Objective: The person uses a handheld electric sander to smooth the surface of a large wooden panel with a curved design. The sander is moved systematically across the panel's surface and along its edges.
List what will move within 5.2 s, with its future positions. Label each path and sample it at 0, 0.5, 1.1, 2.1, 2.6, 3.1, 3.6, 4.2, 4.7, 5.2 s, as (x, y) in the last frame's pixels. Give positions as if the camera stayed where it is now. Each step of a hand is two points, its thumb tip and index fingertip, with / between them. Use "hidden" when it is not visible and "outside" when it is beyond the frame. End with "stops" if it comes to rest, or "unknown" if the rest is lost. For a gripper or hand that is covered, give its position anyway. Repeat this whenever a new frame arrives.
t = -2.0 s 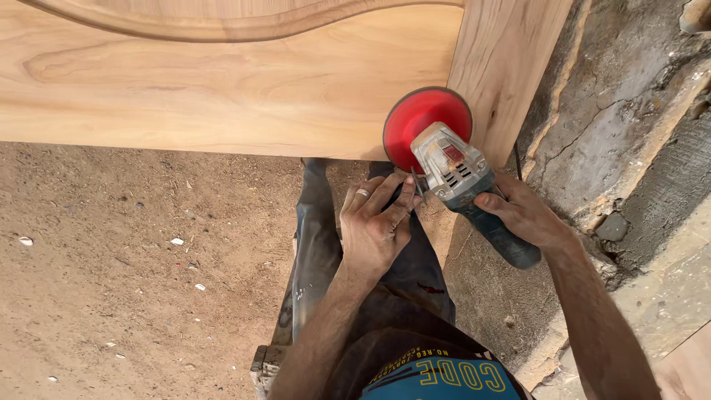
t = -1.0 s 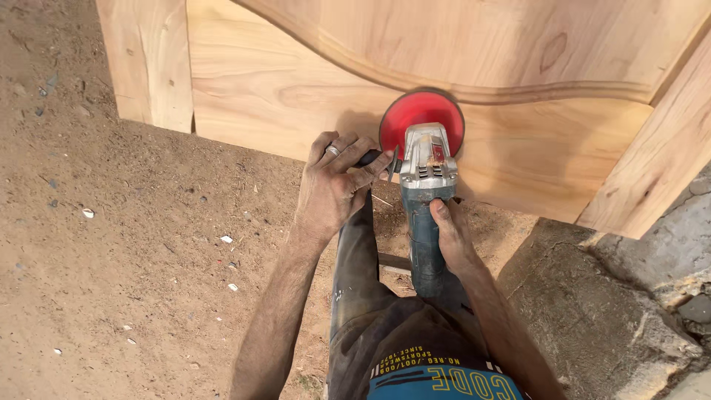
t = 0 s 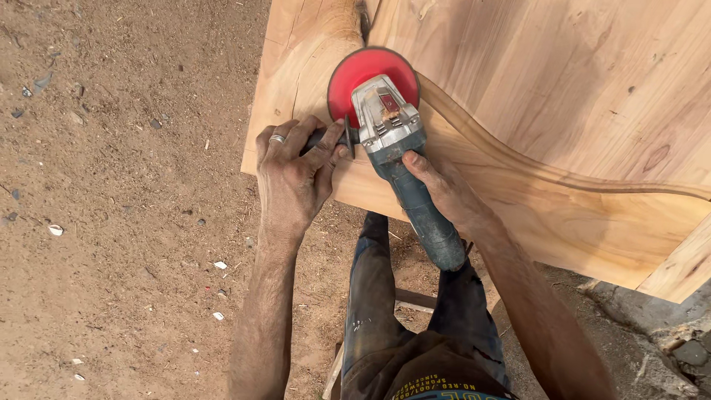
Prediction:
angle grinder sander with red disc: (389, 136) (436, 169) (505, 232) (674, 261) (667, 305) outside outside outside outside outside
left hand: (344, 150)/(340, 121) (389, 189)/(393, 160) (456, 246)/(472, 216) (654, 271)/(670, 250) (665, 312)/(684, 293) outside outside (327, 280)/(309, 245) (75, 200)/(64, 163) outside
right hand: (414, 153)/(400, 178) (456, 192)/(437, 213) (528, 259)/(487, 255) (686, 282)/(633, 275) (680, 335)/(617, 307) (661, 374)/(657, 351) outside outside outside outside

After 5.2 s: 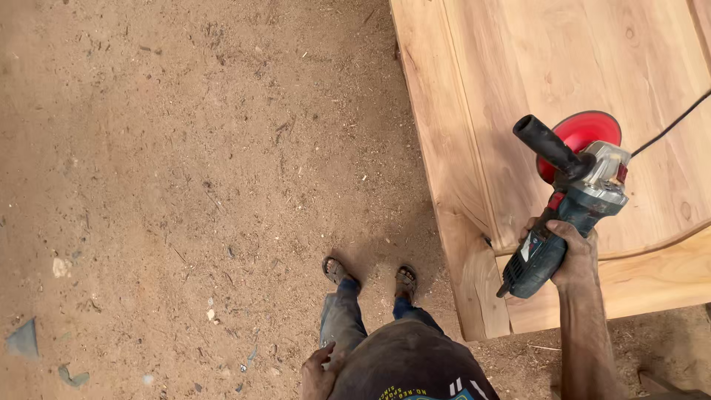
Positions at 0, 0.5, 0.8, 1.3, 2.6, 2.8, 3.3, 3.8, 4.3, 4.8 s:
angle grinder sander with red disc: (578, 194) (508, 101) (465, 4) outside outside outside outside outside outside outside
black power cord: (672, 124) (591, 58) (496, 81) outside outside outside outside outside outside outside
left hand: (344, 352)/(332, 339) (250, 167)/(246, 160) (276, 40)/(277, 34) outside outside outside outside outside outside outside
right hand: (554, 225)/(548, 216) (478, 121)/(487, 115) (436, 32)/(446, 31) outside outside outside outside outside outside outside

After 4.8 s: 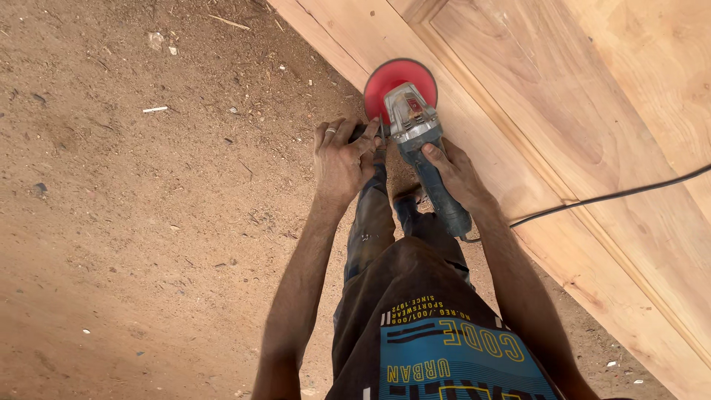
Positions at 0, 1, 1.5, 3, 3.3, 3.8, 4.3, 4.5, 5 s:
angle grinder sander with red disc: (416, 131) (517, 244) (391, 102) (369, 107) (408, 150) (405, 98) (447, 168) (412, 145) (463, 202)
black power cord: (600, 198) (662, 259) (615, 183) (582, 186) (590, 203) (602, 203) (608, 218) (633, 201) (612, 232)
left hand: (374, 144)/(378, 121) (479, 249)/(499, 226) (357, 111)/(356, 94) (335, 116)/(334, 100) (375, 164)/(377, 145) (371, 110)/(370, 93) (408, 175)/(413, 153) (379, 155)/(381, 134) (433, 207)/(441, 187)
right hand: (427, 146)/(420, 147) (522, 259)/(500, 251) (404, 120)/(400, 119) (379, 124)/(381, 117) (420, 172)/(418, 169) (420, 116)/(420, 126) (459, 179)/(451, 175) (422, 165)/(423, 160) (471, 224)/(460, 208)

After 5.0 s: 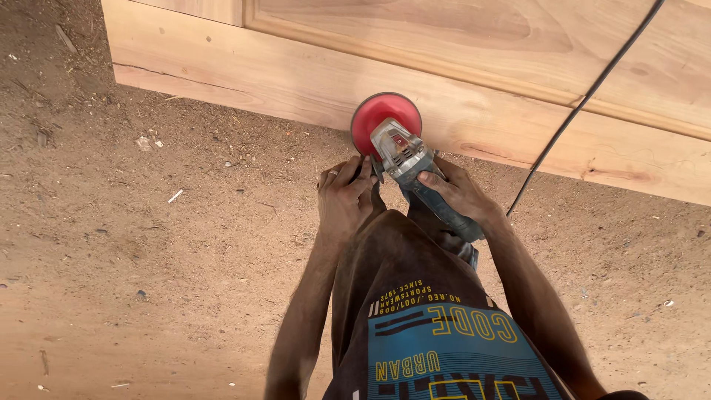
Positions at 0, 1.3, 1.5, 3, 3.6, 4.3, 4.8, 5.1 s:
angle grinder sander with red disc: (405, 158) (440, 134) (442, 133) (634, 202) (541, 187) (681, 201) outside outside
black power cord: (581, 104) (652, 147) (655, 141) outside outside outside outside outside
left hand: (374, 179)/(369, 158) (409, 149)/(412, 135) (409, 149)/(410, 134) (591, 212)/(613, 192) (510, 206)/(518, 189) (652, 223)/(667, 207) outside (686, 280)/(628, 263)
right hand: (422, 176)/(420, 160) (460, 157)/(443, 138) (459, 152)/(445, 144) (652, 219)/(610, 212) (556, 204)/(535, 191) (681, 226)/(654, 211) outside outside

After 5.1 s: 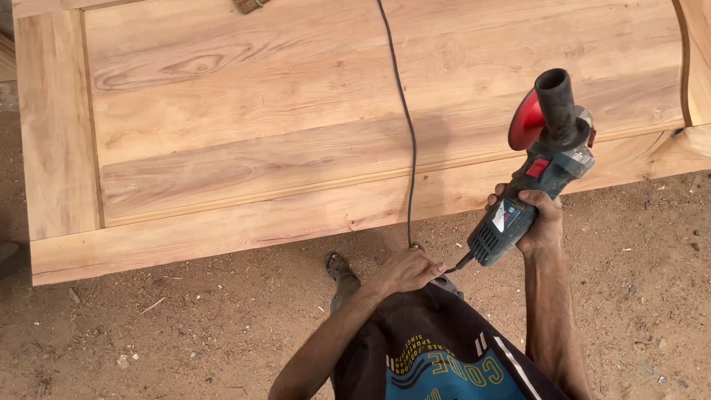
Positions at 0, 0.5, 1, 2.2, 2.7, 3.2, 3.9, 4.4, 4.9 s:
angle grinder sander with red disc: (544, 167) (426, 215) (301, 235) (406, 209) (463, 212) (369, 231) (314, 254) (381, 239) (451, 231)
black power cord: (412, 139) (187, 217) (203, 226) (294, 219) (338, 200) (267, 204) (237, 246) (287, 220) (341, 202)
left hand: (444, 269)/(427, 280) (235, 243)/(231, 246) (260, 256)/(251, 240) (374, 236)/(362, 223) (427, 221)/(421, 204) (336, 232)/(325, 219) (291, 271)/(283, 259) (360, 254)/(352, 242) (433, 248)/(426, 232)
right hand: (524, 196)/(516, 179) (408, 241)/(413, 231) (302, 260)/(323, 244) (414, 214)/(430, 225) (473, 211)/(463, 229) (373, 239)/(373, 255) (320, 262)/(343, 267) (387, 247)/(403, 254) (461, 240)/(471, 249)

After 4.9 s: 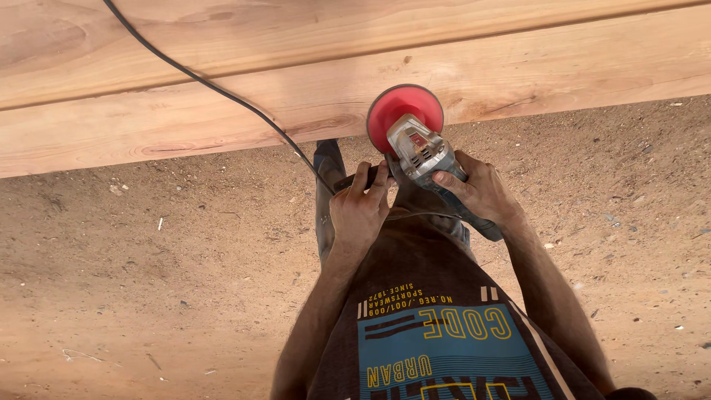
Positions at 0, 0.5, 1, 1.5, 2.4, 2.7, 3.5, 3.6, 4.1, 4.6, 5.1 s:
angle grinder sander with red disc: (425, 157) (561, 150) (605, 166) (439, 176) (152, 172) (154, 153) (230, 138) (248, 138) (407, 121) (553, 112) (408, 128)
black power cord: (250, 108) (373, 89) (286, 152) (49, 375) (50, 194) (60, 184) (101, 143) (108, 135) (214, 111) (336, 91) (264, 118)
left hand: (392, 184)/(385, 163) (502, 168)/(515, 142) (359, 214)/(343, 201) outside (123, 207)/(103, 185) (128, 187)/(116, 168) (199, 170)/(180, 144) (213, 171)/(196, 141) (366, 146)/(355, 119) (495, 135)/(505, 98) (375, 152)/(369, 136)
right hand: (434, 177)/(450, 173) (577, 168)/(554, 165) (561, 202)/(578, 170) (424, 201)/(427, 182) (170, 212)/(181, 174) (152, 173)/(193, 157) (234, 156)/(267, 136) (254, 156)/(282, 135) (417, 138)/(424, 121) (563, 128)/(549, 135) (418, 146)/(433, 139)

